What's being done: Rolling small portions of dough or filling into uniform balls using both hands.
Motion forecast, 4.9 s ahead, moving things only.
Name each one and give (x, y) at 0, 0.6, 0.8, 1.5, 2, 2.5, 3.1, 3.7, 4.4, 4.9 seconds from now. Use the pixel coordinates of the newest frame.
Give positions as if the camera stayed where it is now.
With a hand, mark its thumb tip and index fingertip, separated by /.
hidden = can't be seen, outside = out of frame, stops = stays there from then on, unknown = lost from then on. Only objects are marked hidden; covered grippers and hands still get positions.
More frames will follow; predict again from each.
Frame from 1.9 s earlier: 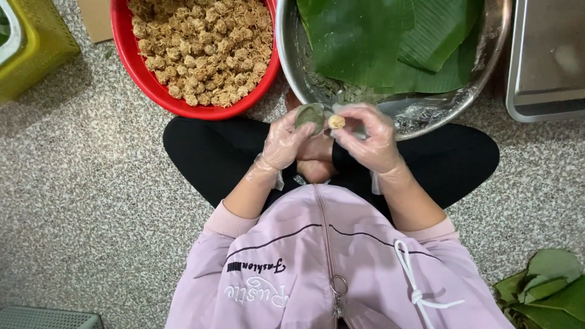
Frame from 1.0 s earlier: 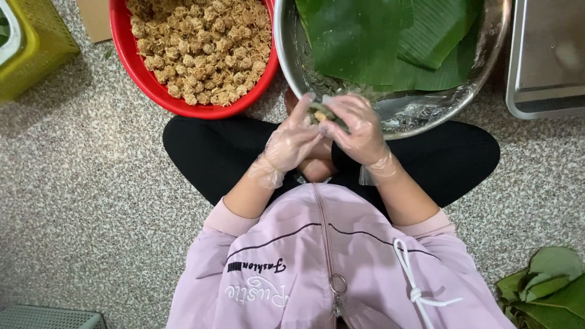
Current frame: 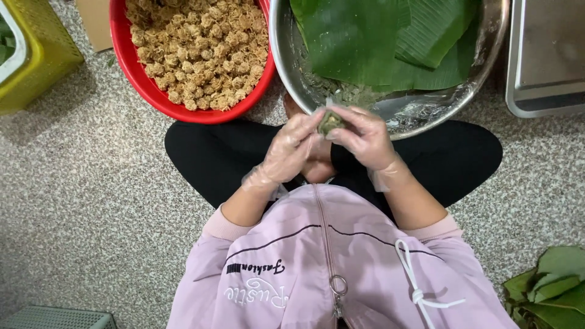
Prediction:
green dough piece: (331, 122) (327, 128) (320, 128) (321, 128) (325, 128) (323, 122) (321, 111) hidden hidden hidden
small green dough scrap: hidden hidden hidden hidden hidden hidden (359, 83) (365, 46) (361, 35) (359, 29)
left hand: (322, 138)/(324, 114) (317, 135)/(320, 115) (318, 136)/(323, 116) (326, 140)/(321, 115) (326, 140)/(326, 116) (333, 137)/(334, 112) (322, 96)/(330, 84) (292, 79)/(328, 57) (319, 84)/(347, 73) (280, 64)/(291, 51)
right hand: (327, 133)/(329, 109) (320, 139)/(325, 114) (325, 136)/(327, 120) (327, 127)/(325, 120) (323, 139)/(327, 113) (336, 126)/(341, 121) (352, 93)/(360, 96) (285, 116)/(297, 68) (311, 85)/(330, 41) (365, 56)/(360, 27)

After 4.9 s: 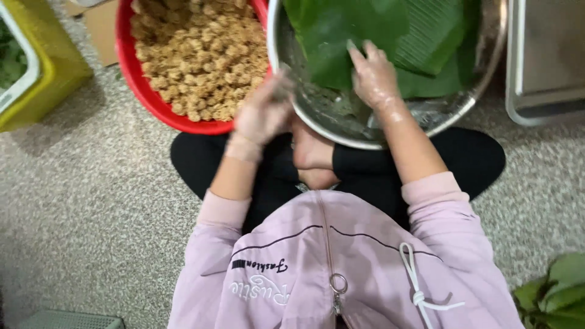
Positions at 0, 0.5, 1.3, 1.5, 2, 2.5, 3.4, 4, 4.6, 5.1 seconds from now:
green dough piece: hidden hidden hidden hidden (344, 111) (335, 117) (312, 118) (297, 119) (240, 141) (169, 161)
small green dough scrap: (351, 46) (376, 60) hidden hidden hidden hidden hidden hidden hidden hidden
left hand: (273, 84)/(284, 71) outside (264, 65)/(261, 79) (331, 108)/(329, 106) (325, 98)/(327, 89) (339, 105)/(348, 105) (295, 86)/(323, 80) (298, 123)/(302, 113) (216, 140)/(234, 136) (164, 158)/(169, 147)
right hand: (358, 70)/(351, 44) (375, 73)/(374, 62) (347, 104)/(346, 105) (329, 109)/(342, 107) (352, 120)/(346, 111) (340, 115)/(346, 116) (288, 137)/(296, 89) (294, 128)/(294, 105) (241, 153)/(235, 130) (181, 126)/(184, 128)

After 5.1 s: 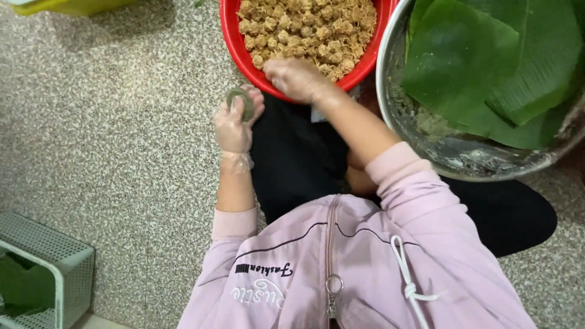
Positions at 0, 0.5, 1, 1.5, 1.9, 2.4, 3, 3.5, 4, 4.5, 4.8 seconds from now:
green dough piece: (240, 103) (284, 101) (372, 122) (406, 124) (407, 131) (409, 132) (415, 134) (407, 137) (411, 145) (419, 146) (414, 145)
tan filling ball: hidden hidden (407, 125) (414, 136) (415, 134) (408, 136) (413, 139) (408, 137) (412, 143) hidden hidden
left hand: (240, 98)/(246, 89) (284, 95)/(293, 88) (372, 116)/(379, 111) (391, 112)/(417, 112) (407, 135)/(420, 117) (413, 149)/(422, 123) (405, 148)/(417, 114) (402, 149)/(406, 126) (402, 156)/(421, 132) (414, 150)/(428, 131) (405, 141)/(419, 127)
right hand: (268, 75)/(267, 77) (310, 80)/(310, 78) (403, 131)/(412, 120) (412, 142)/(424, 136) (410, 138)/(422, 135) (406, 142)/(430, 117) (402, 148)/(421, 128) (387, 161)/(419, 130) (410, 158)/(417, 135) (408, 154)/(430, 131) (406, 156)/(425, 138)

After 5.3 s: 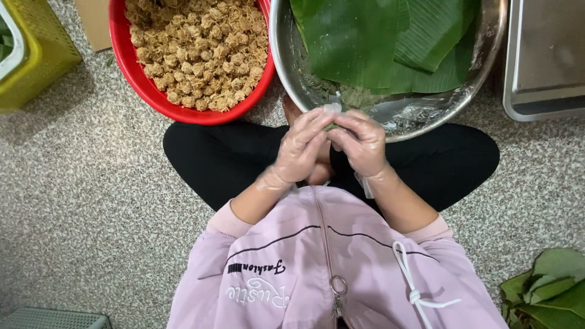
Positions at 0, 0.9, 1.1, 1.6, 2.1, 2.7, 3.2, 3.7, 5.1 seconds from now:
green dough piece: (333, 126) (337, 123) (330, 125) (337, 120) (337, 127) (323, 118) (327, 122) (324, 117) (326, 129)
left hand: (328, 135)/(332, 114) (331, 136)/(313, 102) (341, 140)/(328, 99) (335, 136)/(330, 108) (329, 132)/(329, 112) (323, 121)/(332, 102) (320, 117)/(332, 104) (320, 118)/(315, 78) (324, 139)/(323, 113)
right hand: (329, 132)/(332, 119) (327, 123)/(335, 113) (336, 119)/(337, 110) (324, 139)/(341, 104) (328, 134)/(336, 117) (358, 101)/(354, 102) (323, 126)/(327, 110) (321, 130)/(323, 102) (325, 130)/(325, 116)

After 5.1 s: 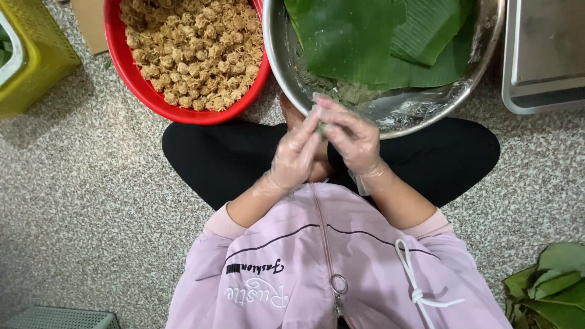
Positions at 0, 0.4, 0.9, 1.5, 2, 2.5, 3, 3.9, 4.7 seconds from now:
green dough piece: (323, 127) (323, 127) (321, 120) (317, 129) hidden hidden hidden (326, 113) (323, 115)
left hand: (321, 137)/(319, 111) (331, 139)/(320, 112) (324, 134)/(311, 103) (323, 138)/(318, 109) (326, 141)/(332, 110) (323, 137)/(320, 109) (304, 110)/(321, 84) (302, 93)/(314, 95) (313, 110)/(323, 95)
right hand: (322, 128)/(322, 114) (324, 125)/(323, 114) (324, 126)/(325, 110) (318, 139)/(320, 114) (328, 127)/(326, 117) (319, 125)/(321, 110) (301, 110)/(313, 63) (330, 104)/(327, 59) (322, 134)/(329, 103)

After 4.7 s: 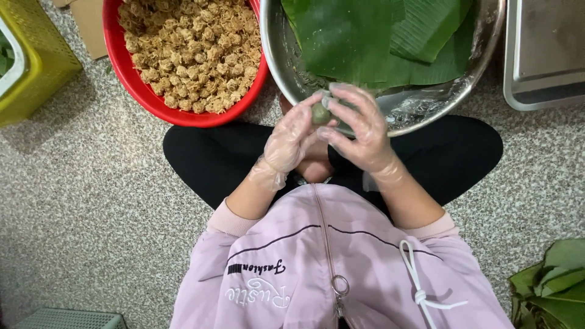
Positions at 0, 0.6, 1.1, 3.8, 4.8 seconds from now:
green dough piece: (320, 113) (321, 122) (323, 127) hidden hidden
left hand: (310, 109)/(320, 94) (315, 119)/(317, 105) (323, 134)/(323, 117) outside (325, 86)/(326, 77)
right hand: (318, 132)/(325, 101) (321, 131)/(325, 121) (326, 135)/(335, 125) (370, 99)/(374, 73) (340, 95)/(337, 91)

